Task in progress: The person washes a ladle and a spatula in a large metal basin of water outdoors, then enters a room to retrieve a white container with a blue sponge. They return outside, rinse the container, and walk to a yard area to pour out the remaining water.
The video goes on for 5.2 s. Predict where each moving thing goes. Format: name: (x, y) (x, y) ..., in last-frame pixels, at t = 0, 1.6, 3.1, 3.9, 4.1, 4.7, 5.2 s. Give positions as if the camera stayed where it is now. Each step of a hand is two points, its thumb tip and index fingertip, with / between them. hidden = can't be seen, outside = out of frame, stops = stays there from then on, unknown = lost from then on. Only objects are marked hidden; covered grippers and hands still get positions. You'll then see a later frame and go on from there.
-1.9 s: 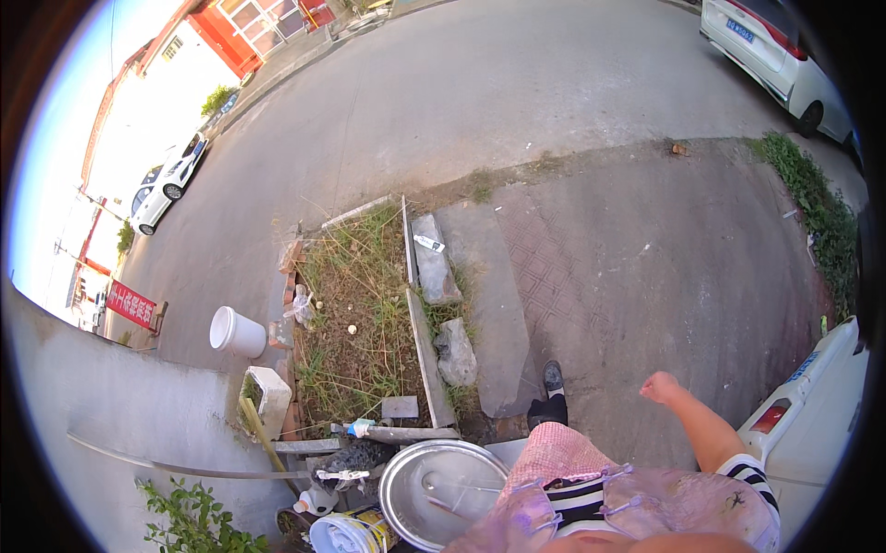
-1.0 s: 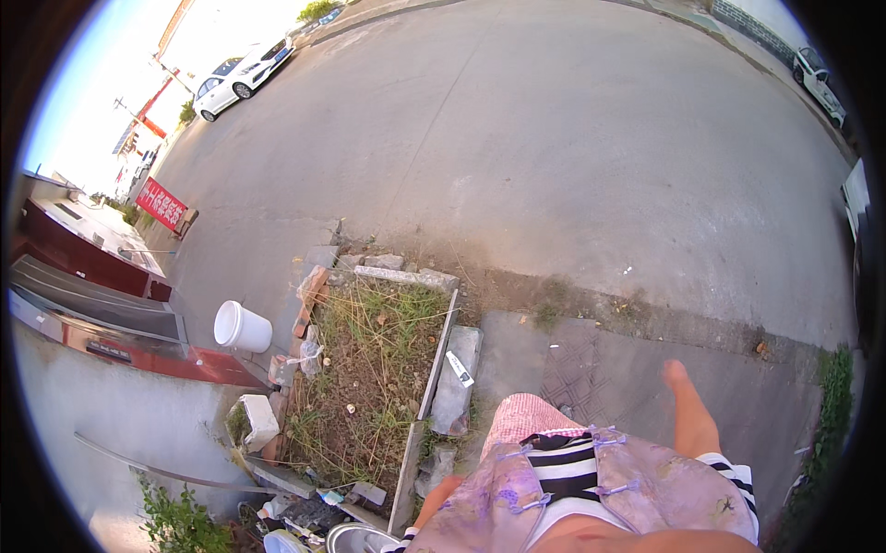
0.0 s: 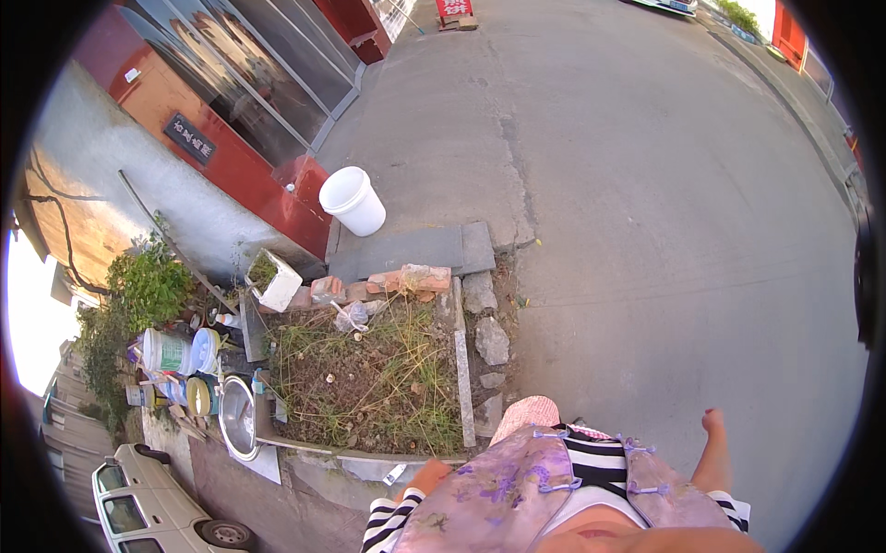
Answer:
left hand: (448, 472)/(447, 470) (402, 125)/(400, 129) (280, 62)/(279, 66) (254, 92)/(252, 96) (264, 99)/(263, 103) (244, 120)/(245, 122) (224, 125)/(224, 129)
right hand: (705, 419)/(705, 413) (476, 78)/(475, 82) (297, 55)/(292, 56) (312, 69)/(314, 69) (309, 78)/(311, 78) (268, 100)/(270, 102) (248, 112)/(250, 111)

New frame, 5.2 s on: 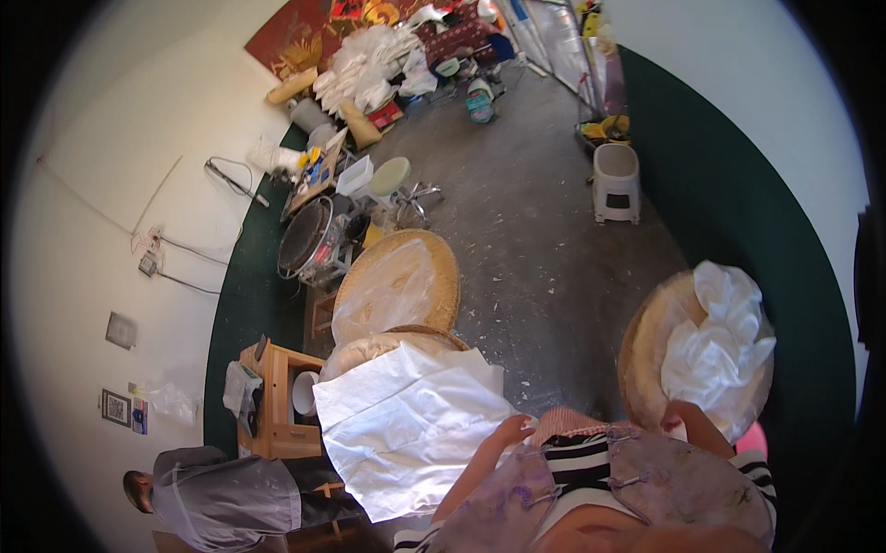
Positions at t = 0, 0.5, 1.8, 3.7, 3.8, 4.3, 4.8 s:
blue plastic scraper: hidden hidden (321, 154) (316, 173) (312, 170) (310, 155) (334, 147)
blue plastic scraper: hidden hidden (313, 151) (308, 178) (305, 177) (308, 155) (332, 147)
left hand: (534, 430)/(530, 420) (485, 283)/(481, 281) (405, 158)/(406, 161) (340, 186)/(342, 188) (336, 183)/(340, 184) (335, 163)/(337, 166) (354, 152)/(357, 156)
right hand: (661, 428)/(665, 427) (622, 272)/(620, 273) (473, 119)/(475, 120) (319, 186)/(317, 187) (315, 184)/(315, 186) (323, 160)/(323, 162) (347, 157)/(350, 161)

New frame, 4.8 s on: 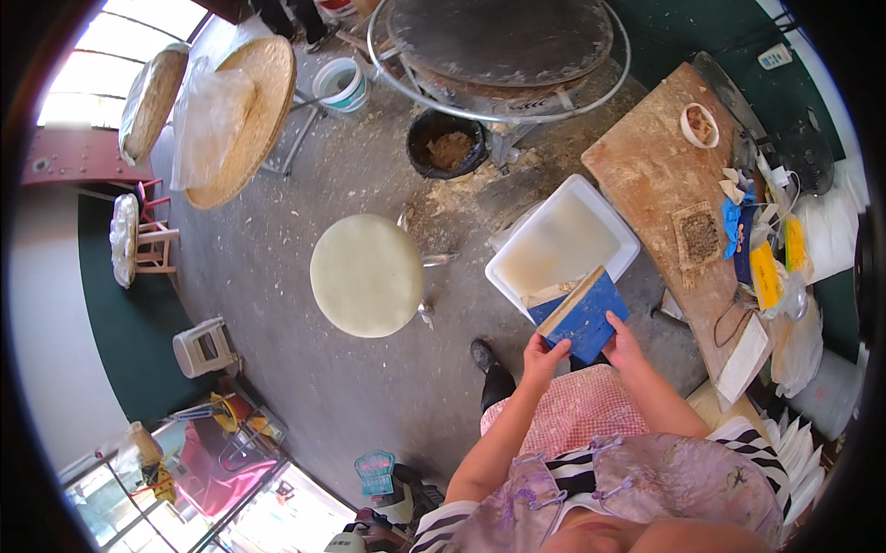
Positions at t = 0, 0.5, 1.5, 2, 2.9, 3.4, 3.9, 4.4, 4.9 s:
white plastic tub: (562, 249) (562, 249) (562, 249) (562, 249) (562, 249) (562, 249) (568, 272) (567, 299) (510, 340)
blue plastic scraper: (550, 312) (558, 329) (480, 309) (483, 318) (491, 308) (584, 293) (602, 287) (602, 317) (550, 372)
blue plastic scraper: (587, 315) (588, 329) (458, 230) (470, 229) (527, 220) (628, 258) (639, 270) (643, 296) (593, 323)
metal spatula: hidden hidden hidden hidden hidden hidden hidden (540, 277) (474, 323)
left hand: (566, 338)/(558, 327) (476, 377)/(476, 382) (413, 128)/(404, 108) (423, 88)/(418, 68) (459, 262)/(461, 249) (524, 255)/(521, 238) (522, 258)/(520, 243) (512, 288)/(511, 274) (450, 360)/(444, 344)
right hand: (608, 312)/(601, 306) (614, 314)/(610, 312) (539, 326)/(533, 331) (533, 338)/(526, 347) (531, 338)/(533, 329) (606, 313)/(604, 313) (600, 306)/(598, 306) (603, 324)/(598, 323) (585, 324)/(583, 316)

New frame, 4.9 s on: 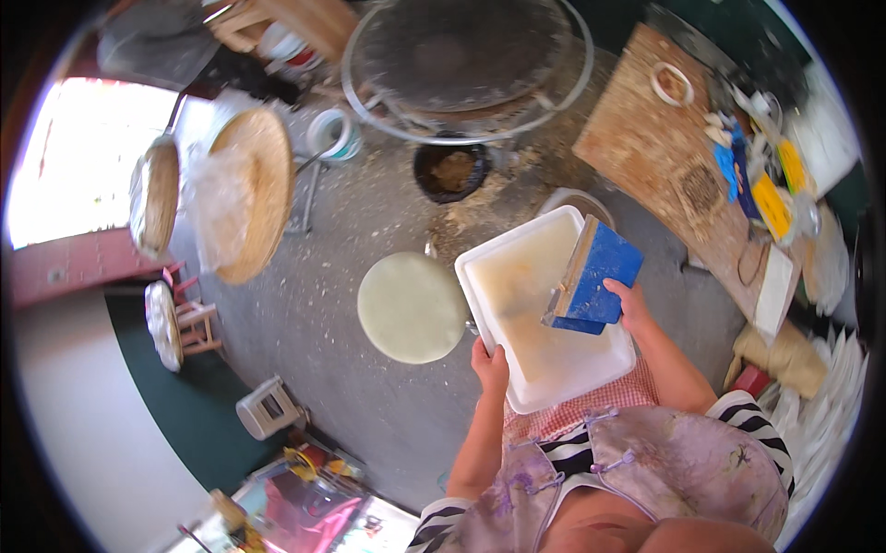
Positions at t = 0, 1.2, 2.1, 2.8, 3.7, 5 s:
white plastic tub: (543, 311) (246, 445) (144, 290) (123, 221) (121, 170) (134, 129)
blue plastic scraper: (576, 322) (247, 435) (142, 282) (123, 215) (123, 165) (138, 126)
blue plastic scraper: (599, 271) (229, 412) (137, 269) (120, 205) (121, 159) (138, 119)
metal spatula: (509, 307) (251, 458) (146, 301) (123, 229) (121, 176) (133, 132)
mesh door curtain: (83, 159) (83, 159) (83, 159) (83, 159) (83, 159) (136, 115)
left hand: (498, 346)/(489, 334) (268, 469)/(267, 469) (154, 312)/(154, 312) (126, 236)/(126, 236) (122, 183)/(122, 184) (131, 136)/(131, 135)
right hand: (606, 281)/(604, 275) (228, 414)/(232, 409) (135, 269)/(138, 267) (119, 204)/(122, 202) (120, 159)/(123, 157) (137, 119)/(139, 118)

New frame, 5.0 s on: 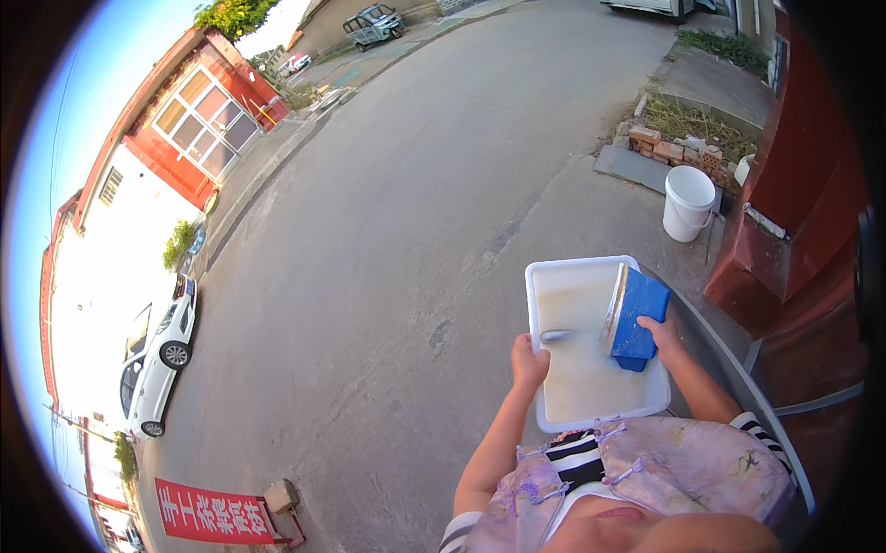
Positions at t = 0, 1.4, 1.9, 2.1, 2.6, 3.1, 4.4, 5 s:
white plastic tub: (592, 343) (573, 73) (596, 49) (607, 42) (643, 37) (691, 49) (779, 113) (787, 143)
blue plastic scraper: (630, 361) (584, 77) (603, 52) (613, 46) (644, 39) (690, 51) (773, 109) (781, 139)
blue plastic scraper: (637, 312) (594, 68) (613, 47) (623, 42) (655, 39) (700, 53) (779, 117) (784, 147)
metal spatula: (556, 336) hidden (588, 50) (600, 43) hidden hidden (782, 123) (789, 148)
left hand: (542, 346)/(534, 334) (553, 73)/(551, 72) (580, 48)/(580, 47) (593, 40)/(592, 40) (634, 33)/(635, 33) (686, 45)/(688, 45) (782, 113)/(784, 115) (790, 141)/(791, 143)
right hand: (640, 315)/(642, 309) (593, 65)/(597, 70) (614, 44)/(616, 49) (624, 40)/(625, 45) (655, 38)/(658, 42) (700, 51)/(702, 56) (779, 113)/(778, 119) (785, 144)/(781, 148)

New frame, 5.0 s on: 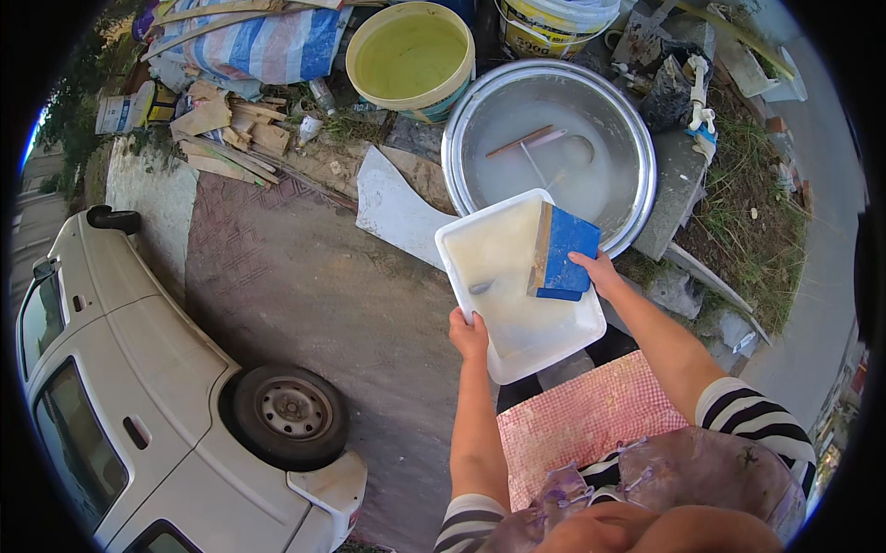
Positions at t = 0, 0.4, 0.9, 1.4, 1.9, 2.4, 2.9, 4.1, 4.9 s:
white plastic tub: (519, 286) (522, 258) (520, 252) (522, 251) (529, 239) (534, 228) (525, 252) (530, 240) (532, 241)
blue plastic scraper: (556, 292) (558, 273) (549, 266) (546, 264) (551, 258) (568, 247) (600, 203) (584, 171) (584, 171)
blue plastic scraper: (566, 249) (575, 228) (569, 223) (568, 221) (572, 216) (593, 203) (625, 178) (541, 216) (560, 234)
metal spatula: (482, 286) (486, 266) (492, 238) (499, 206) (499, 135) (499, 135) hidden hidden hidden
left hand: (474, 312)/(463, 309) (487, 291)/(470, 284) (492, 260)/(491, 253) (489, 245)/(474, 232) (483, 207)/(460, 184) (490, 287)/(485, 282) (491, 312)/(487, 308) (501, 309)/(496, 299) (503, 310)/(497, 298)
right hand: (571, 254)/(575, 249) (579, 231)/(579, 230) (572, 232)/(576, 231) (569, 229)/(572, 227) (571, 223)/(575, 221) (605, 205)/(602, 211) (633, 170)/(632, 175) (528, 218)/(537, 211) (559, 237)/(567, 229)

